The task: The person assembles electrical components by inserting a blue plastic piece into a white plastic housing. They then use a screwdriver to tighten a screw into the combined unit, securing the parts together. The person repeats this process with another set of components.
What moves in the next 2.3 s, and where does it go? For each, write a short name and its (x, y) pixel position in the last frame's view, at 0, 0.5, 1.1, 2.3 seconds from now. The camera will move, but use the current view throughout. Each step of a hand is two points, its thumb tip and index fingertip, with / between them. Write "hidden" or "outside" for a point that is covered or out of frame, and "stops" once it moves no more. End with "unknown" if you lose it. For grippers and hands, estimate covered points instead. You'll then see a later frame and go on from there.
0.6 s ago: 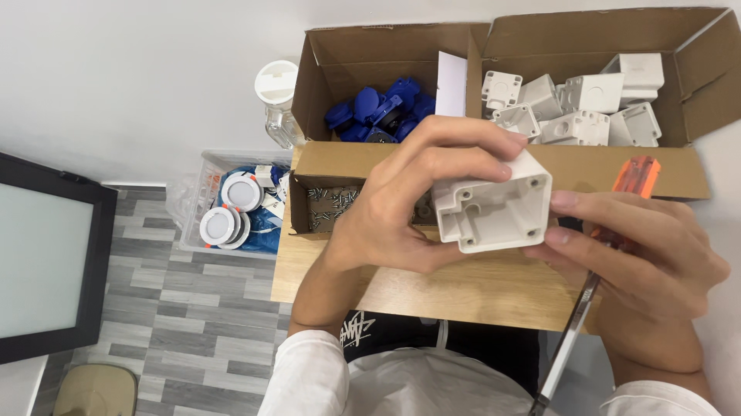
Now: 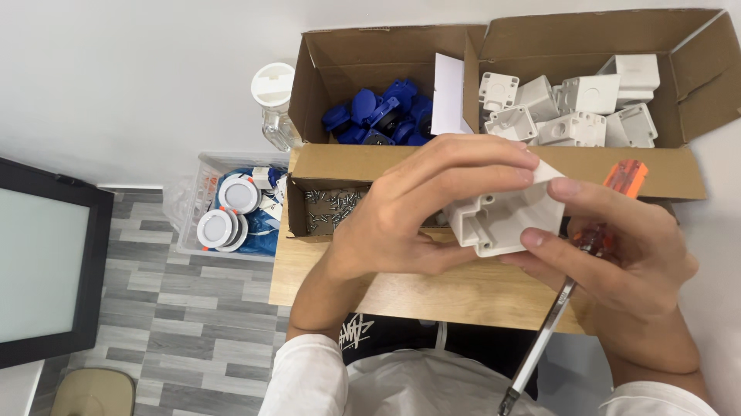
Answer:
white plastic housing: (507, 210) (523, 208) (520, 207) (514, 200)
orange-handled screwdriver: (575, 275) (569, 260) (561, 260) (550, 254)
left hand: (514, 234)/(526, 178) (519, 230)/(531, 174) (507, 208)/(533, 180) (491, 188)/(527, 171)
right hand: (510, 239)/(537, 234) (519, 246)/(532, 200) (515, 248)/(523, 205) (508, 227)/(510, 202)

